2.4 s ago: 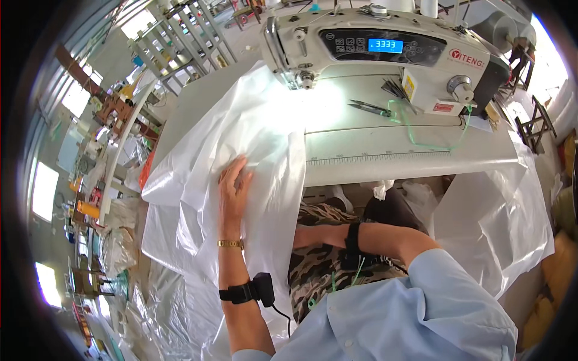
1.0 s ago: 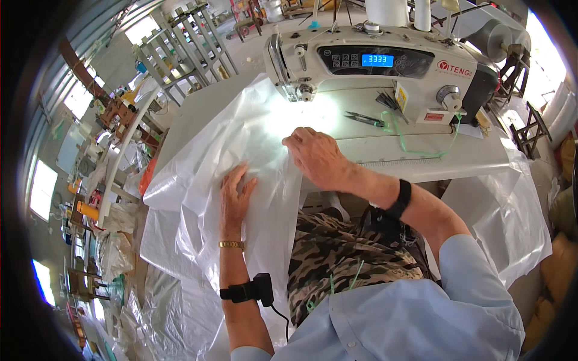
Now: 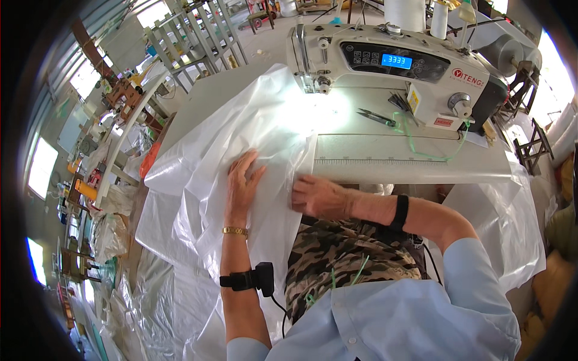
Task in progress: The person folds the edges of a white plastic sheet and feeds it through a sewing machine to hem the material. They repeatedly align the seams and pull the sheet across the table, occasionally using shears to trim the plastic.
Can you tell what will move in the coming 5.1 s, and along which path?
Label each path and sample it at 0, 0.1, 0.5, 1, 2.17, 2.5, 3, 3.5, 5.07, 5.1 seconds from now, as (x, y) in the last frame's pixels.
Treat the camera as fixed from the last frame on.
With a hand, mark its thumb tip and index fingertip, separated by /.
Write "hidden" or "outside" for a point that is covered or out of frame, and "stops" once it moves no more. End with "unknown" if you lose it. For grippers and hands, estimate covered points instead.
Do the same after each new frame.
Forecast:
large white plastic sheet: (248, 180) (248, 182) (247, 183) (249, 183) (246, 187) (251, 187) (263, 199) (259, 208) (259, 220) (259, 221)
right hand: (305, 208)/(297, 203) (301, 222)/(288, 219) (258, 219)/(244, 210) (267, 238)/(267, 235) (268, 249)/(261, 244) (309, 264)/(308, 261) (375, 239)/(381, 236) (333, 234)/(331, 226) (298, 279)/(305, 272) (300, 279)/(306, 274)

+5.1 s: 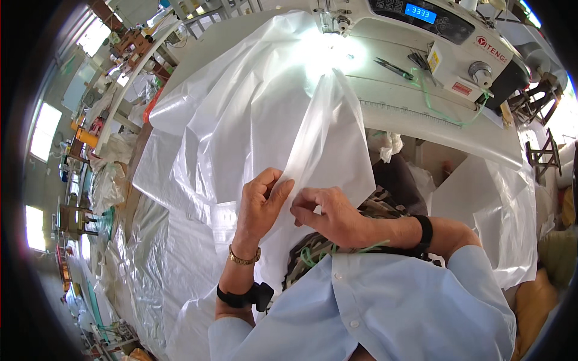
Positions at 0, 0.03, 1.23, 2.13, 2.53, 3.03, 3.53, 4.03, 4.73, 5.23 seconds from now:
large white plastic sheet: (257, 152) (258, 152) (253, 157) (245, 142) (238, 105) (239, 142) (234, 154) (232, 155) (241, 145) (243, 131)
left hand: (291, 182)/(284, 187) (290, 182)/(283, 188) (300, 181)/(298, 189) (272, 177)/(270, 183) (277, 151)/(270, 151) (300, 194)/(301, 189) (300, 195)/(294, 176) (295, 182)/(291, 179) (317, 190)/(318, 184) (316, 162)/(314, 162)
right hand: (292, 220)/(300, 214) (293, 220)/(301, 216) (364, 181)/(369, 178) (314, 179)/(312, 165) (224, 179)/(213, 173) (319, 172)/(319, 165) (314, 153)/(312, 144) (316, 138)/(318, 124) (322, 80)/(328, 71) (325, 87)/(333, 71)

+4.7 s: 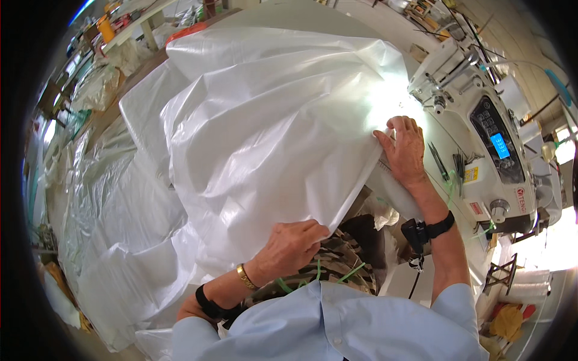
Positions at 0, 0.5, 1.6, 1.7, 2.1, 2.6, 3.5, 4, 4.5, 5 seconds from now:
large white plastic sheet: (262, 149) (271, 135) (266, 111) (274, 109) (265, 119) (274, 127) (282, 130) (281, 140) (274, 145) (257, 155)
left hand: (317, 240)/(323, 236) (330, 212)/(330, 213) (386, 143)/(384, 119) (360, 146)/(359, 111) (302, 113)/(305, 86) (309, 111)/(307, 86) (306, 109)/(305, 86) (306, 227)/(308, 206) (215, 217)/(215, 216) (147, 203)/(149, 197)
right hand: (376, 133)/(387, 127) (375, 141)/(389, 128) (386, 140)/(390, 119) (388, 139)/(394, 118) (363, 177)/(366, 173) (266, 252)/(258, 233) (318, 230)/(317, 219) (324, 242)/(323, 232) (322, 247)/(324, 240) (284, 242)/(288, 233)

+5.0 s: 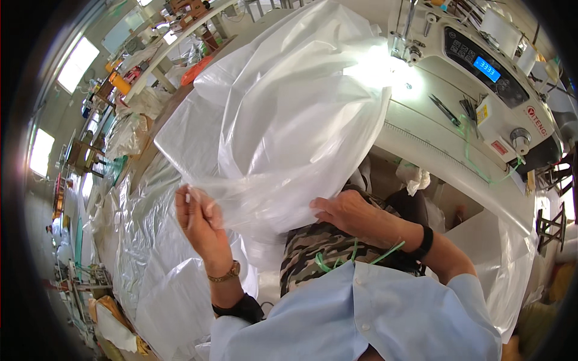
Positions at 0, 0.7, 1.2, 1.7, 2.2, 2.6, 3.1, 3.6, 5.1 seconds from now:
large white plastic sheet: (275, 140) (248, 154) (253, 145) (265, 146) (286, 128) (277, 132) (285, 143) (291, 136) (297, 140)
left hand: (192, 191)/(193, 186) (114, 176)/(115, 177) (79, 193)/(78, 192) (289, 227)/(294, 216) (308, 238)/(313, 223) (274, 153)/(274, 144) (308, 186)/(310, 177) (311, 230)/(310, 229) (350, 215)/(348, 209)
right hand: (319, 215)/(321, 207) (349, 170)/(347, 164) (387, 198)/(389, 194) (322, 227)/(318, 220) (337, 209)/(330, 189) (337, 180)/(328, 172) (380, 216)/(374, 209) (378, 211)/(372, 204) (360, 207)/(358, 200)

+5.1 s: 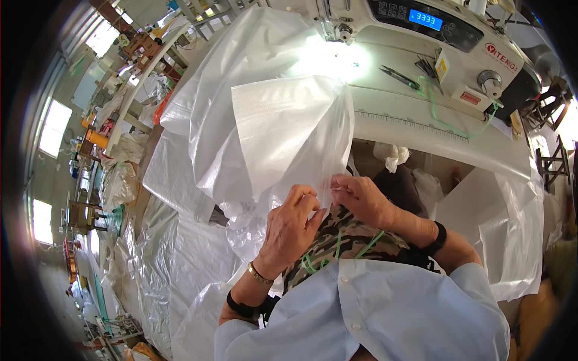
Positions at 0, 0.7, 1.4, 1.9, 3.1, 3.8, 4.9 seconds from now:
large white plastic sheet: (253, 153) (251, 153) (251, 153) (253, 152) (261, 144) (260, 146) (277, 109)
left hand: (322, 211)/(317, 206) (317, 202)/(315, 199) (258, 103)/(256, 101) (318, 184)/(313, 176) (275, 164)/(278, 172) (308, 180)/(307, 181) (280, 79)/(278, 83)
right hand: (333, 200)/(331, 193) (326, 183)/(329, 176) (318, 193)/(327, 205) (314, 216)/(327, 215) (332, 174)/(336, 158) (321, 234)/(328, 230) (217, 167)/(211, 147)

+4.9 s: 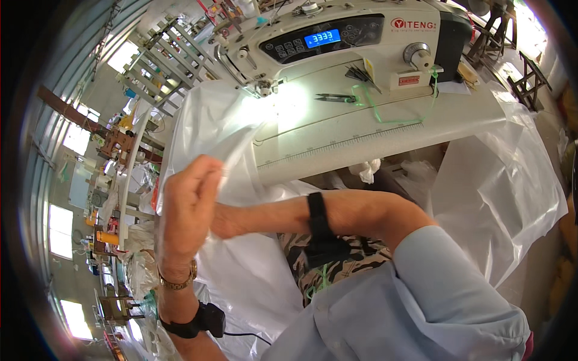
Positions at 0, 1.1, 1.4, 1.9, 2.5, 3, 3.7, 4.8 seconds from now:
large white plastic sheet: (230, 185) (223, 233) (223, 236) (224, 242) (217, 227) (210, 211) (223, 190) (221, 173)
left hand: (212, 171)/(214, 173) (285, 240)/(290, 239) (295, 248)/(281, 236) (283, 247)/(269, 233) (283, 237)/(283, 231) (278, 243)/(276, 240) (293, 242)/(293, 232) (270, 159)/(268, 154)
right hand: (208, 246)/(199, 229) (295, 233)/(286, 231) (295, 230)/(293, 230) (286, 230)/(284, 227) (281, 210)/(282, 193) (279, 176)/(278, 159) (273, 155)/(274, 132) (283, 143)/(265, 127)

